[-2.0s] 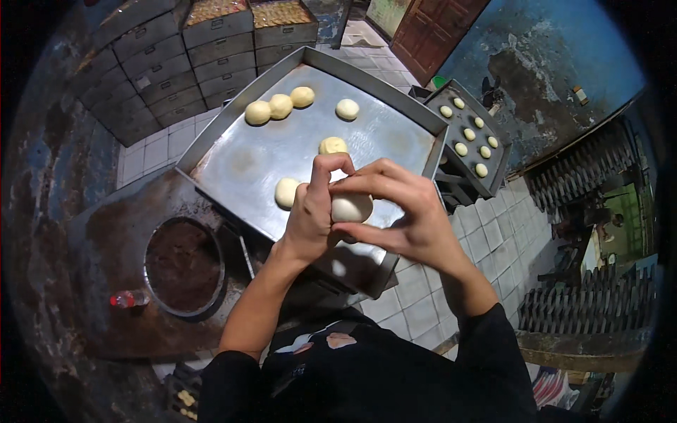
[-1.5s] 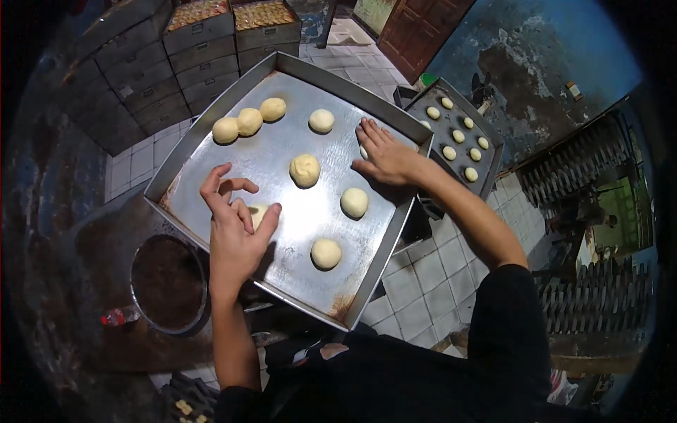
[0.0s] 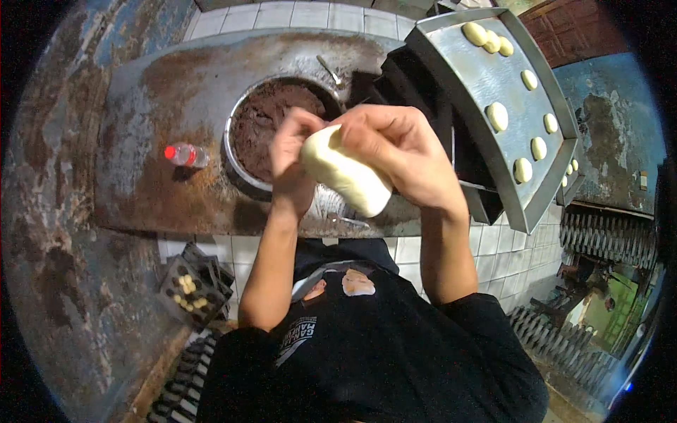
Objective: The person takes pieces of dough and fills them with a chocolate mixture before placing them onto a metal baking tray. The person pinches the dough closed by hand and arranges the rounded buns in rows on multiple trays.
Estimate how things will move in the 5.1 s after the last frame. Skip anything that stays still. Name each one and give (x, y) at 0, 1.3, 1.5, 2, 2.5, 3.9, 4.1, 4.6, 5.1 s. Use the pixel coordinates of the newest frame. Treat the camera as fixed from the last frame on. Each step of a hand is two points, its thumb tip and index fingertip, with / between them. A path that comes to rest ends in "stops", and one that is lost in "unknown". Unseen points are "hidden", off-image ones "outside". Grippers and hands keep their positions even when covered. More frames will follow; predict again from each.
pale dough ball: (345, 171) (216, 204) (222, 199) (224, 205) (235, 204) (284, 181) (288, 192) (286, 191) (328, 184)
metal spoon: (347, 221) (339, 172) (331, 164) (313, 175) (288, 182) hidden hidden hidden hidden
left hand: (313, 134)/(324, 134) (238, 200)/(217, 192) (243, 194)/(226, 187) (246, 199)/(232, 195) (255, 200)/(242, 195) (294, 192)/(298, 181) (283, 181)/(297, 170) (283, 184)/(293, 173) (360, 191)/(348, 151)
right hand: (341, 129)/(327, 140) (350, 179)/(343, 171) (346, 165)/(339, 159) (327, 161)/(327, 159) (305, 175)/(299, 174) (297, 209)/(295, 151) (290, 216)/(278, 161) (289, 210)/(281, 166) (329, 189)/(333, 155)

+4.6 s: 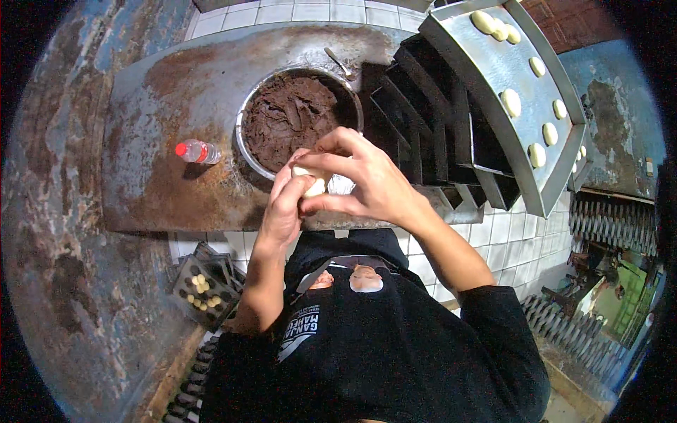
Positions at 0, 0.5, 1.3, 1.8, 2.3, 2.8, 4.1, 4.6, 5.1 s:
pale dough ball: (310, 180) (358, 169) (548, 118) (525, 86) stops
pale dough ball: (512, 34) (512, 34) (512, 34) (512, 34) (517, 56) (537, 115) (239, 217) (252, 209) (297, 175)
metal spoon: hidden hidden hidden hidden hidden hidden (315, 163) (310, 172) (327, 178)
left hand: (305, 173)/(314, 163) (390, 176)/(376, 136) (535, 134)/(542, 84) (516, 96)/(518, 64) (520, 87)/(509, 58) (529, 64)/(520, 93) (253, 214)/(245, 207) (273, 205)/(252, 194) (317, 174)/(305, 165)
right hand: (314, 199)/(305, 154) (356, 176)/(357, 142) (543, 130)/(545, 101) (512, 76)/(506, 59) (526, 58)/(519, 51) (527, 116)/(525, 103) (331, 170)/(319, 159) (326, 169)/(315, 167) (361, 197)/(344, 179)

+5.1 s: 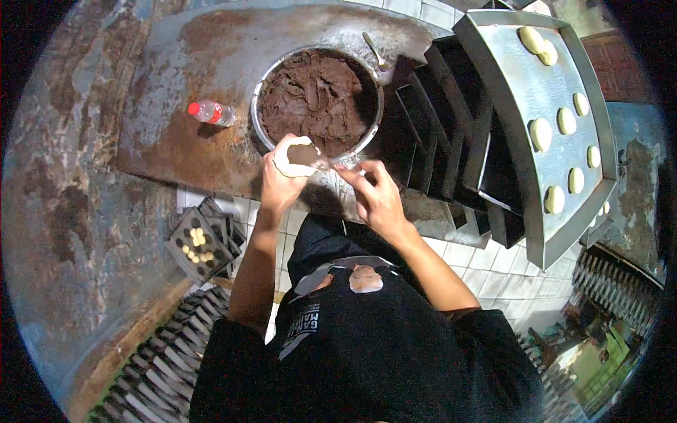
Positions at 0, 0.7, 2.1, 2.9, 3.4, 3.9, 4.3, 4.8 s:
pale dough ball: (295, 157) (359, 196) (368, 211) (376, 194) (434, 210) (507, 192) (569, 98) (518, 69)
left hand: (317, 160)/(307, 148) (364, 219)/(370, 191) (362, 193)/(367, 172) (356, 176)/(367, 158) (465, 220)/(464, 182) (513, 192)/(517, 138) (554, 112)/(565, 61) (499, 81)/(522, 28)
right hand: (358, 193)/(342, 172) (363, 225)/(363, 179) (369, 240)/(371, 179) (383, 211)/(386, 176) (425, 198)/(425, 160) (498, 245)/(502, 217) (558, 107)/(561, 73) (511, 56)/(505, 33)

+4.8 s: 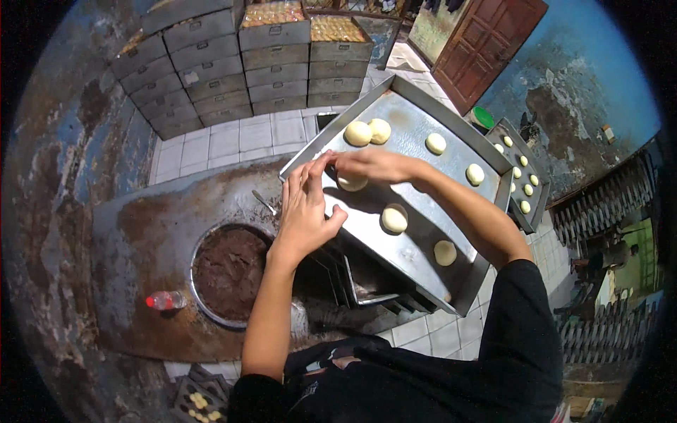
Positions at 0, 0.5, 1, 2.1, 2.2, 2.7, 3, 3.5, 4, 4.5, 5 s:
pale dough ball: (379, 130) (399, 177) (323, 295) (240, 368) (239, 368) (240, 348) (252, 338) (289, 347) (298, 340) (294, 353) (284, 351)
metal spoon: hidden hidden hidden (248, 304) (246, 303) (242, 329) (262, 333) hidden hidden hidden hidden
left hand: (336, 207)/(327, 153) (341, 203)/(333, 156) (266, 285)/(294, 278) (249, 367)/(242, 362) (247, 366)/(239, 361) (251, 347)/(239, 341) (262, 337)/(254, 332) (297, 356)/(293, 343) (303, 343)/(301, 327) (295, 350)/(291, 334) (280, 354)/(262, 335)
right hand: (345, 169)/(337, 146) (399, 177)/(392, 172) (310, 292)/(313, 279) (262, 309)/(254, 303) (253, 305)/(248, 301) (260, 326)/(246, 326) (296, 336)/(273, 331) (298, 370)/(275, 339) (309, 363)/(296, 326) (308, 357)/(293, 340) (297, 351)/(284, 336)

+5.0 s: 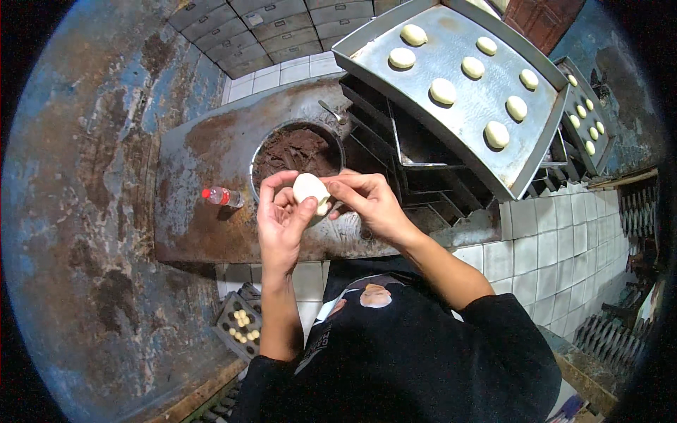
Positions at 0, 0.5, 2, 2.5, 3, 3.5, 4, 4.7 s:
pale dough ball: (311, 194) (350, 192) (449, 24) stops
pale dough ball: (414, 35) (414, 35) (414, 35) (405, 37) (360, 110) (295, 222) (236, 242) (231, 240)
metal spoon: hidden hidden hidden hidden hidden hidden (363, 234) (288, 208)
left hand: (306, 195)/(293, 178) (381, 202)/(358, 164) (405, 50)/(388, 15) (363, 22)/(371, 19) (303, 83)/(351, 100) (309, 237)/(297, 211) (245, 244)/(235, 234) (246, 243)/(241, 236)
right hand: (326, 199)/(317, 186) (348, 195)/(344, 167) (438, 28)/(444, 18) (410, 39)/(407, 32) (357, 88)/(362, 98) (306, 195)/(312, 190) (371, 241)/(366, 231) (305, 213)/(299, 205)

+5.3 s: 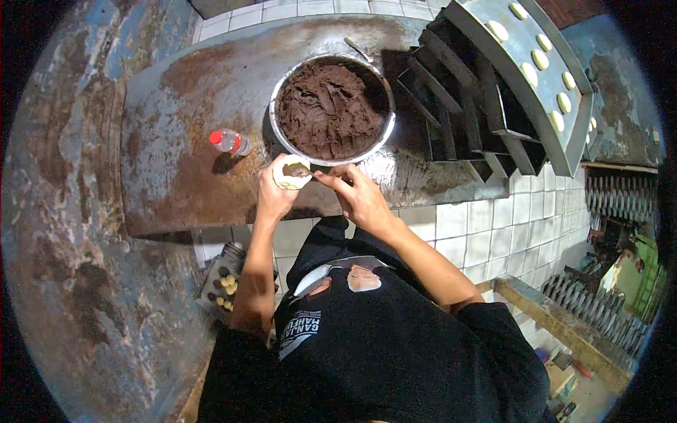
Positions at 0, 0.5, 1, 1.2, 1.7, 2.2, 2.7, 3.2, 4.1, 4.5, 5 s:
pale dough ball: (292, 172) (331, 176) (462, 236) (504, 262) (523, 286) (530, 292) (545, 295) (555, 320) (527, 26) (489, 20) (489, 20)
metal spoon: (307, 173) hidden hidden hidden hidden hidden (484, 261) (484, 261) hidden hidden hidden
left hand: (307, 175)/(300, 164) (329, 183)/(327, 176) (449, 243)/(455, 228) (485, 273)/(498, 254) (525, 272)/(523, 268) (524, 280)/(527, 273) (554, 300)/(556, 290) (558, 329)/(575, 314) (546, 108)/(552, 70) (542, 121)/(538, 88) (521, 100)/(513, 100)
right hand: (342, 200)/(322, 176) (385, 185)/(391, 174) (452, 256)/(472, 227) (505, 272)/(505, 260) (519, 301)/(534, 283) (526, 309)/(548, 289) (536, 301)/(538, 283) (553, 312)/(552, 303) (525, 30)/(522, 16) (494, 12)/(483, 2) (611, 60)/(582, 24)

